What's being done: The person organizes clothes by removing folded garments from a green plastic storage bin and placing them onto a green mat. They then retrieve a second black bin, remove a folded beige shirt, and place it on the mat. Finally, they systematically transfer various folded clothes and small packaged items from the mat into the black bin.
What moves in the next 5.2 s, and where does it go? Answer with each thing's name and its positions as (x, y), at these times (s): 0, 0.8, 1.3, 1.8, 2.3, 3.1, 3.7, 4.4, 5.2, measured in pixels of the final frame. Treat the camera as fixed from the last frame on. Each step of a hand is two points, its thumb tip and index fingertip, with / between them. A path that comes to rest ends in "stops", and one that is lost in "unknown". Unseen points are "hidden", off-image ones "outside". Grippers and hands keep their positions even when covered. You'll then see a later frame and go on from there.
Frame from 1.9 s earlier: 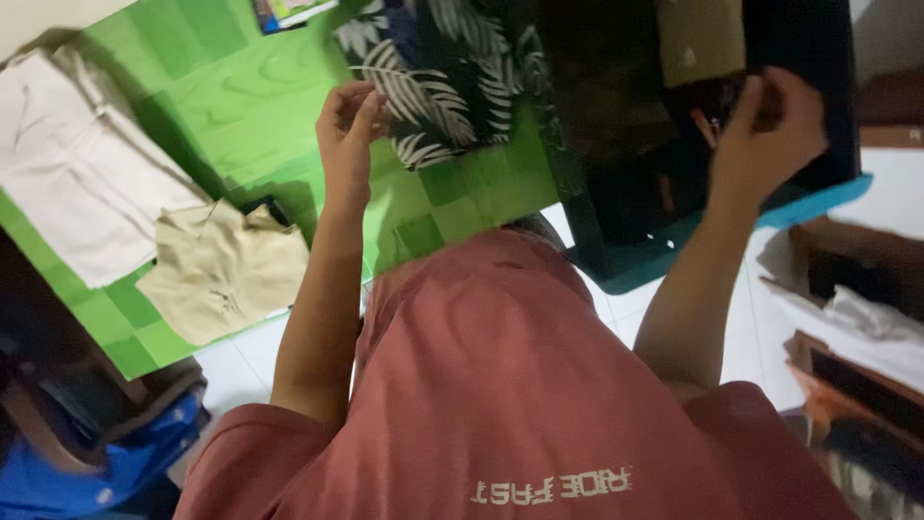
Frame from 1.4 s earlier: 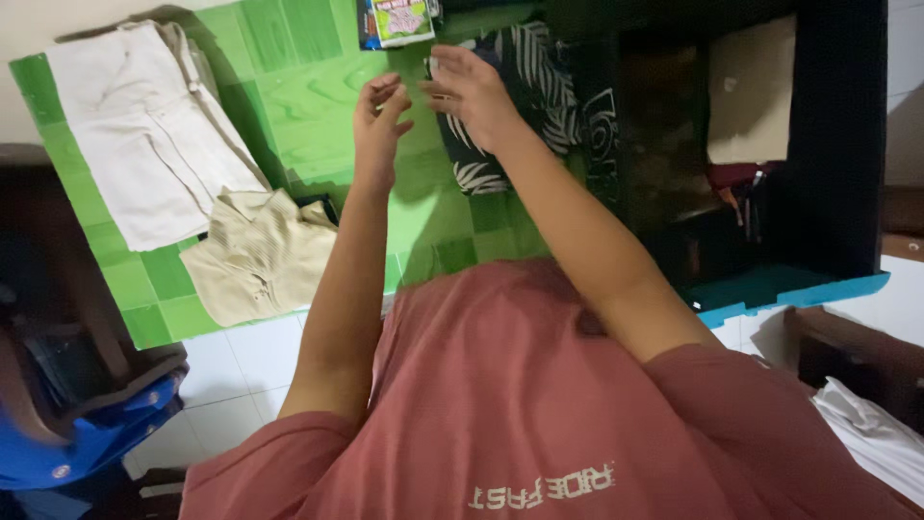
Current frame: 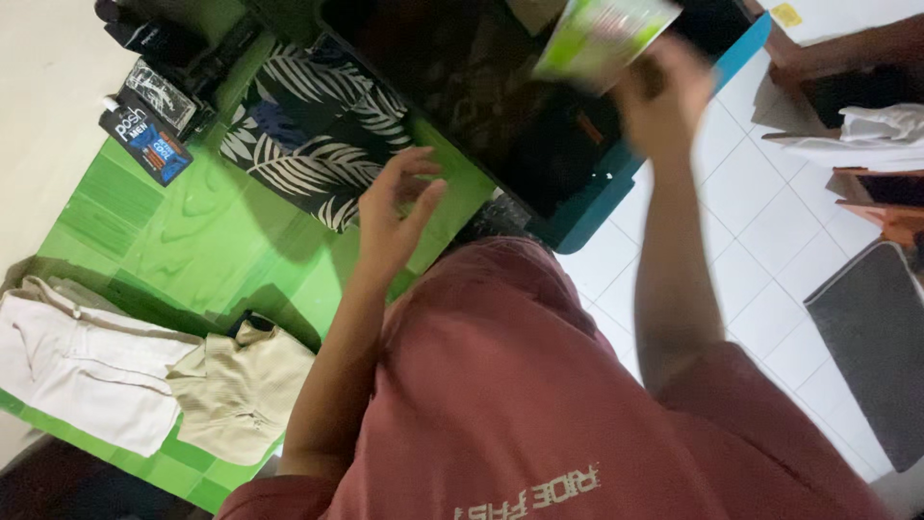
green and white packet: (603, 39) (588, 59) (579, 70) (579, 70) hidden hidden hidden hidden hidden
blue and black spouted pouch: (146, 139) (146, 139) (143, 140) (250, 177) (590, 23) (616, 47) stops
black sock pack with brown and white graphic: (166, 97) (166, 97) (166, 97) (166, 97) (166, 97) (166, 97) (166, 97) (227, 225) (419, 165)
left hand: (437, 184)/(425, 152) (316, 244)/(308, 229) (155, 178)/(147, 153) (263, 225)/(257, 214) (388, 212)/(389, 201) (303, 236)/(319, 240) (340, 271)/(299, 250) (231, 275)/(237, 252) (391, 193)/(386, 184)
right hand: (606, 80)/(614, 59) (525, 18)/(520, 3) (316, 285)/(294, 266) (354, 233)/(343, 200) (583, 39)/(602, 35) (365, 117)/(354, 73) (185, 182)/(155, 156) (267, 242)/(267, 233) (460, 175)/(457, 155)

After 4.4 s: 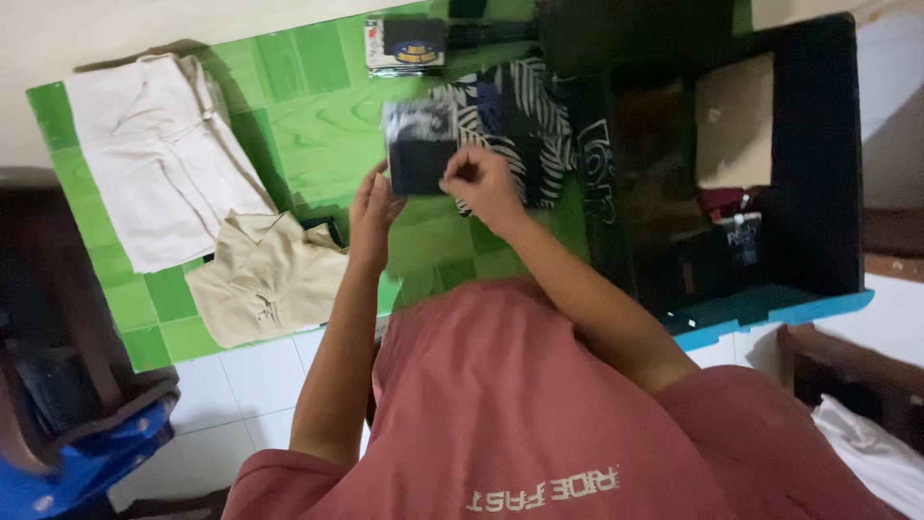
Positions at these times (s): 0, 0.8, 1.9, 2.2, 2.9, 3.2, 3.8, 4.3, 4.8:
black sock pack with brown and white graphic: (422, 146) (617, 215) (622, 129) (621, 126) (624, 121) (630, 122) (655, 129) (655, 129) hidden
dark sock pack with blue and yellow logo: (406, 45) (406, 45) (406, 45) (406, 45) (409, 43) (408, 52) (417, 145) (742, 126) (629, 117)
left hand: (382, 182)/(392, 168) (581, 218)/(581, 209) (505, 239)/(515, 209) (493, 223)/(497, 201) (418, 52)/(363, 25) (408, 61)/(364, 53) (417, 179)/(399, 180) (599, 176)/(597, 152) (493, 136)/(487, 119)
right hand: (443, 181)/(450, 175) (636, 242)/(641, 228) (635, 127)/(660, 108) (623, 123)/(648, 97) (617, 144)/(619, 119) (615, 143)/(618, 114) (627, 186)/(649, 156) (740, 135)/(779, 118) (620, 128)/(659, 108)

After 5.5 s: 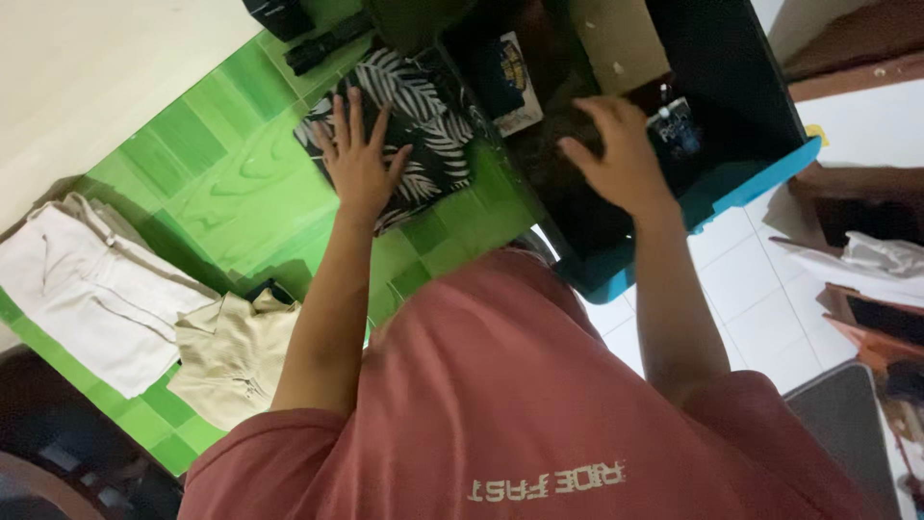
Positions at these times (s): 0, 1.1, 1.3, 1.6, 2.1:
dark sock pack with blue and yellow logo: (504, 84) (492, 76) (496, 67) (501, 80) (501, 80)
folded leaf-print garment: (393, 137) (331, 184) (331, 177) (314, 162) (320, 154)
left hand: (410, 145)/(385, 99) (315, 215)/(266, 203) (310, 206)/(291, 195) (293, 189)/(266, 180) (294, 180)/(262, 181)
right hand: (566, 147)/(581, 105) (522, 134)/(504, 64) (527, 128)/(502, 63) (562, 148)/(570, 103) (582, 241)/(590, 234)

